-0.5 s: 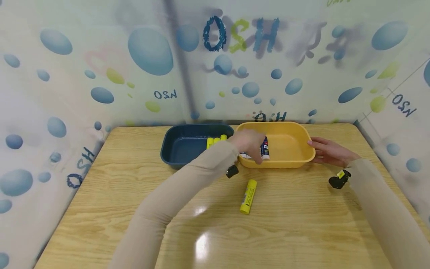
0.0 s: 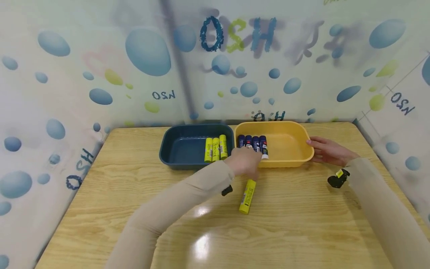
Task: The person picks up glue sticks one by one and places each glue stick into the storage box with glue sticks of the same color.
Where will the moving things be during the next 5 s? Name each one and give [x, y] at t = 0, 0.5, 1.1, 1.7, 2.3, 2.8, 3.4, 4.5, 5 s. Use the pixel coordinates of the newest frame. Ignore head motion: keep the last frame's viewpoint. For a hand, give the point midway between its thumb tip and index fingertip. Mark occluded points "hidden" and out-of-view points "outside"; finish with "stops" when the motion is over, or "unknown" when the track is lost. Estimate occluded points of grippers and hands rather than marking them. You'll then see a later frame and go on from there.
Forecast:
yellow glue stick: [248, 197] [248, 198] [245, 195] [240, 194] [231, 188] [221, 175] [197, 146] [194, 144] [200, 151]
left hand: [255, 172] [248, 193] [247, 194] [243, 193] [235, 187] [226, 173] [200, 143] [193, 139] [199, 146]

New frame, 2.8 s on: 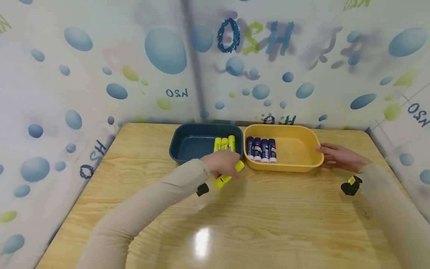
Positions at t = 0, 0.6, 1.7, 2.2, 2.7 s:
yellow glue stick: [230, 174] [208, 145] [204, 143] [209, 150] [210, 150]
left hand: [235, 173] [210, 142] [203, 138] [208, 145] [208, 144]

